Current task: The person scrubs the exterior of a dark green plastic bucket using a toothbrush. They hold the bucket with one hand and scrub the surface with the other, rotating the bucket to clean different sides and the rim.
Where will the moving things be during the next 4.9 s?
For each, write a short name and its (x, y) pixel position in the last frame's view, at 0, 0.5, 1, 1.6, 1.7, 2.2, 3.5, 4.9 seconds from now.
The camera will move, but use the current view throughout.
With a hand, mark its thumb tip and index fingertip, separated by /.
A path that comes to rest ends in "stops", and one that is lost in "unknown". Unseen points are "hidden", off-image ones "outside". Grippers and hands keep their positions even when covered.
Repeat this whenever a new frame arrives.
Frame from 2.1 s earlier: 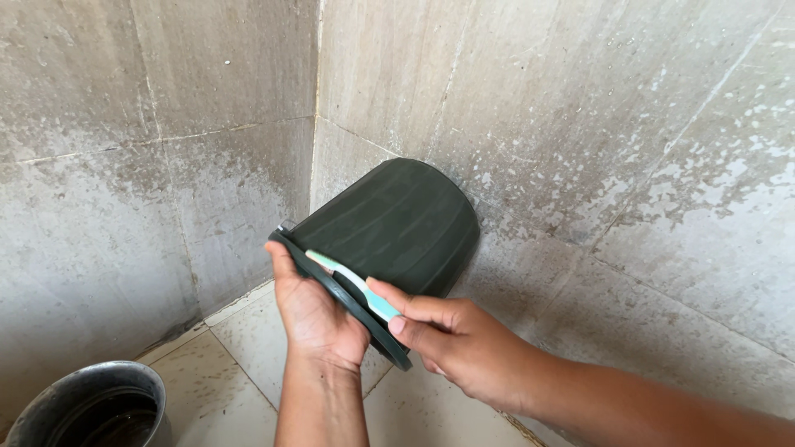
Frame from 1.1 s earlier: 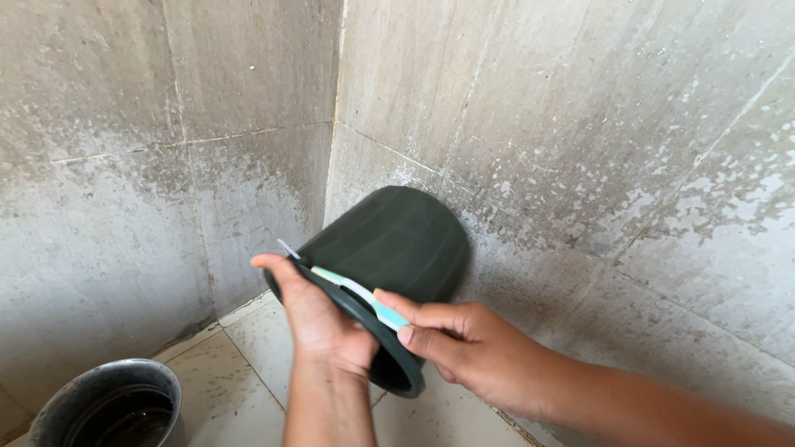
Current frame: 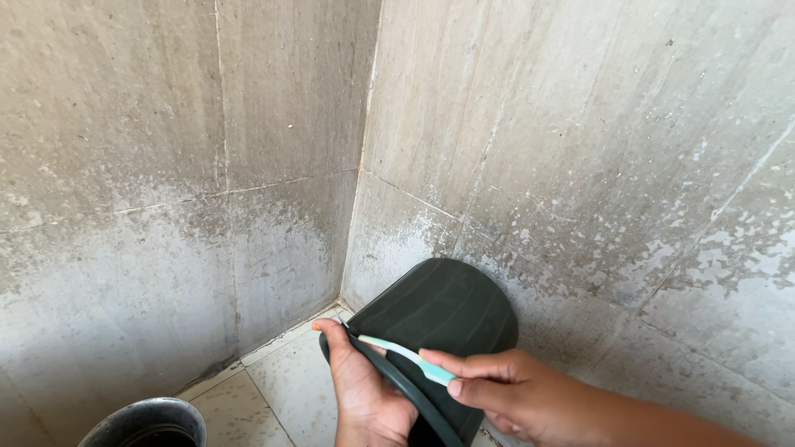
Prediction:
dark green plastic bucket: (429, 338) (409, 347) (394, 357) (371, 370) (373, 366) (353, 385) (383, 348) (356, 362)
mint green and white toothbrush: (422, 364) (433, 400) (450, 419) (427, 356) (427, 364) (420, 386) (381, 363) (393, 382)
left hand: (311, 320)/(393, 306) (288, 337)/(367, 315) (271, 345)/(344, 327) (404, 372)/(403, 368) (408, 376)/(406, 372) (365, 362)/(386, 358) (298, 321)/(366, 308) (221, 364)/(315, 322)
right hand: (459, 390)/(427, 366) (464, 427)/(429, 399) (481, 429)/(444, 422) (451, 378)/(426, 355) (449, 386)/(423, 362) (442, 403)/(418, 391) (409, 387)/(382, 355) (433, 402)/(393, 379)

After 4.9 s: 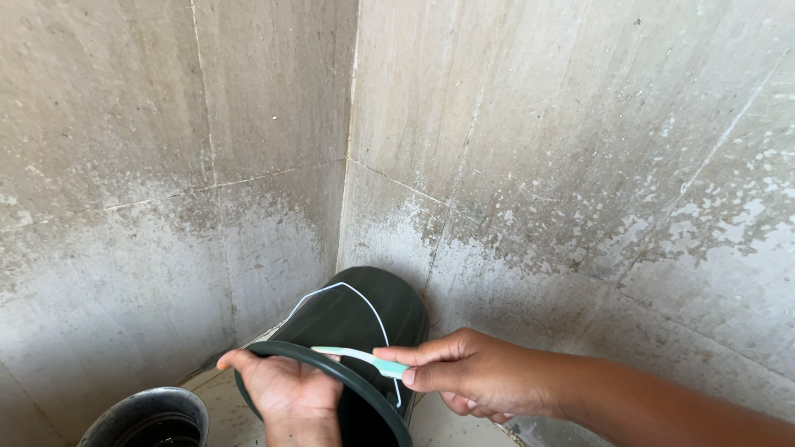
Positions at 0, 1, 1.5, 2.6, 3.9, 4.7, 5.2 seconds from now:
dark green plastic bucket: (345, 348) (371, 365) (365, 349) (384, 346) (351, 350) (381, 354) (375, 361)
mint green and white toothbrush: (376, 361) (415, 330) (397, 368) (391, 386) (405, 341) (408, 361) (407, 377)
left hand: (211, 353)/(304, 312) (325, 312)/(382, 294) (257, 342)/(331, 310) (274, 361)/(330, 337) (277, 334)/(323, 318) (273, 341)/(364, 322) (288, 339)/(367, 321)
right hand: (414, 377)/(377, 359) (436, 342)/(421, 326) (420, 381)/(398, 366) (418, 405)/(386, 384) (435, 358)/(414, 344) (435, 370)/(408, 357) (434, 390)/(405, 377)

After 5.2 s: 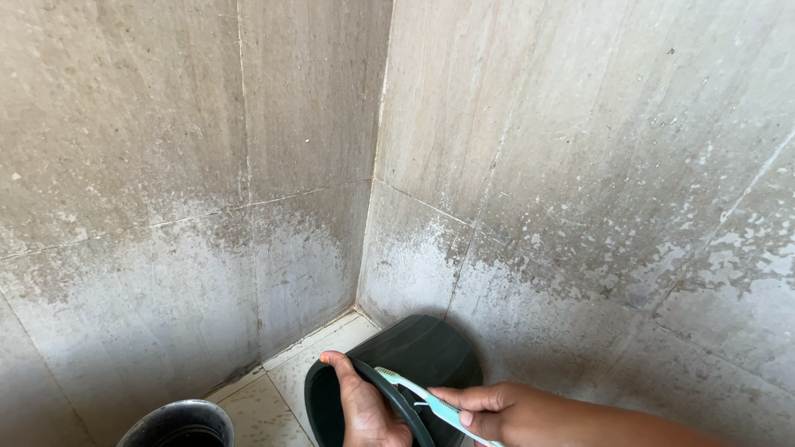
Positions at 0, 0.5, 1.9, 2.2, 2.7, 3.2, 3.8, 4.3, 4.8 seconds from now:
dark green plastic bucket: (400, 382) (380, 369) (396, 366) (425, 369) (419, 366) (388, 383) (433, 386) (406, 389) (388, 378)
mint green and white toothbrush: (432, 401) (427, 394) (422, 393) (435, 369) (433, 393) (430, 391) (428, 389) (428, 391) (418, 408)
left hand: (315, 357)/(391, 340) (300, 351)/(370, 333) (294, 359)/(380, 342) (331, 355)/(412, 340) (336, 337)/(402, 332) (296, 367)/(366, 345) (345, 348)/(414, 339) (329, 349)/(399, 342) (299, 353)/(370, 345)
right hand: (461, 416)/(430, 400) (453, 404)/(454, 442) (445, 409)/(459, 439) (457, 386)/(465, 418) (457, 411)/(466, 439) unknown

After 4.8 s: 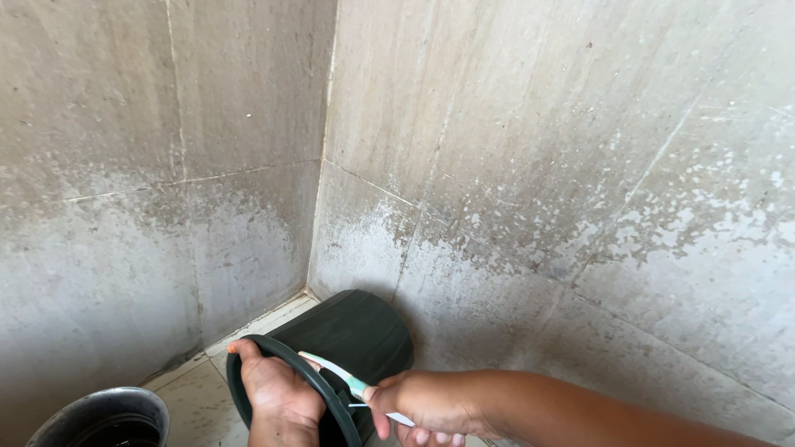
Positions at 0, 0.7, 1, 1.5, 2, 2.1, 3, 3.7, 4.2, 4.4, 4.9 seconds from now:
dark green plastic bucket: (329, 358) (315, 360) (318, 368) (317, 359) (336, 359) (335, 367) (315, 397) (330, 386) (312, 384) (310, 402) (311, 381)
mint green and white toothbrush: (353, 382) (343, 360) (352, 359) (344, 376) (344, 341) (347, 348) (354, 377) (338, 385) (335, 405) (336, 382) (337, 393)
left hand: (232, 337)/(311, 327) (238, 322)/(310, 321) (242, 320)/(316, 312) (203, 346)/(287, 316) (264, 320)/(339, 316) (261, 317)/(347, 313) (231, 349)/(284, 330) (231, 357)/(279, 333) (214, 386)/(256, 356) (244, 364)/(287, 335) (227, 353)/(278, 328)
right hand: (369, 398)/(387, 433) (362, 377)/(377, 409) (365, 367)/(388, 402) (364, 383)/(388, 418) (356, 355)/(374, 389) (360, 357)/(378, 392) (368, 388)/(392, 416) (358, 397)/(379, 426) (359, 417)/(378, 446) (350, 390)/(375, 424) (354, 402)/(379, 435)

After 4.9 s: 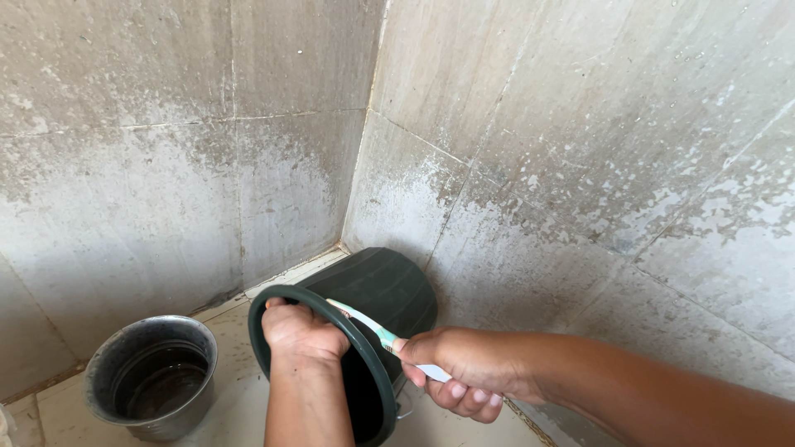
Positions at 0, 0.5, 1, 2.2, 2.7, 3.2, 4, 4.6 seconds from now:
dark green plastic bucket: (352, 325) (380, 321) (376, 319) (354, 295) (404, 293) (381, 312) (358, 306) (366, 296)
mint green and white toothbrush: (385, 337) (391, 308) (397, 300) (392, 324) (398, 301) (399, 318) (397, 301) (392, 314)
left hand: (274, 289)/(321, 272) (308, 272)/(364, 262) (318, 275)/(385, 265) (246, 275)/(338, 251) (299, 259)/(385, 243) (270, 268)/(353, 261) (277, 259)/(368, 255) (256, 277)/(341, 243)
right hand: (401, 346)/(426, 381) (402, 319)/(425, 358) (409, 313)/(430, 349) (405, 332)/(434, 371) (409, 313)/(432, 351) (414, 328)/(437, 364) (411, 310)/(432, 351) (406, 326)/(437, 360)

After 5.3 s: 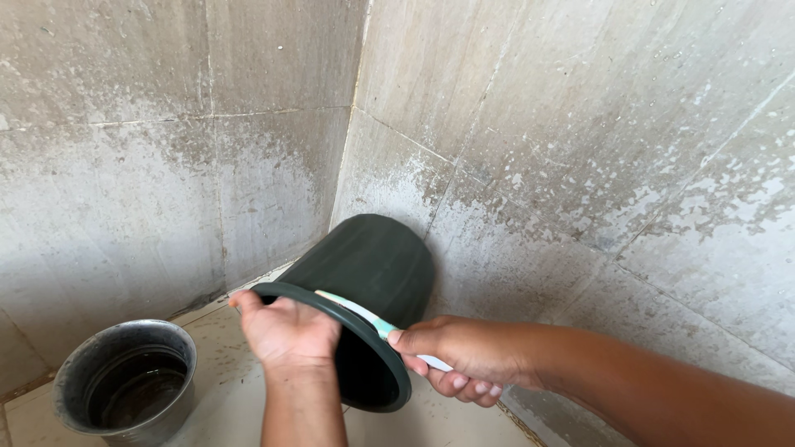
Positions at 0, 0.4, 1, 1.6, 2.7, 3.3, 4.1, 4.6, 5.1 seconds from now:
dark green plastic bucket: (354, 296) (355, 294) (368, 277) (373, 291) (381, 287) (363, 358) (333, 382) (339, 385) (346, 378)
mint green and white toothbrush: (381, 327) (384, 316) (378, 307) (431, 267) (406, 287) (400, 377) (374, 373) (354, 378) (411, 363)
left hand: (228, 287)/(316, 255) (246, 265)/(339, 242) (264, 254)/(353, 234) (289, 230)/(362, 230) (268, 253)/(333, 243) (270, 297)/(309, 291) (309, 291)/(335, 308) (289, 301)/(322, 317) (311, 301)/(326, 312)
right hand: (395, 335)/(428, 369) (398, 326)/(426, 361) (392, 320)/(417, 357) (428, 281)/(450, 301) (412, 311)/(434, 326) (406, 396)/(429, 412) (372, 398)/(371, 347) (351, 388)/(349, 342) (406, 378)/(407, 349)

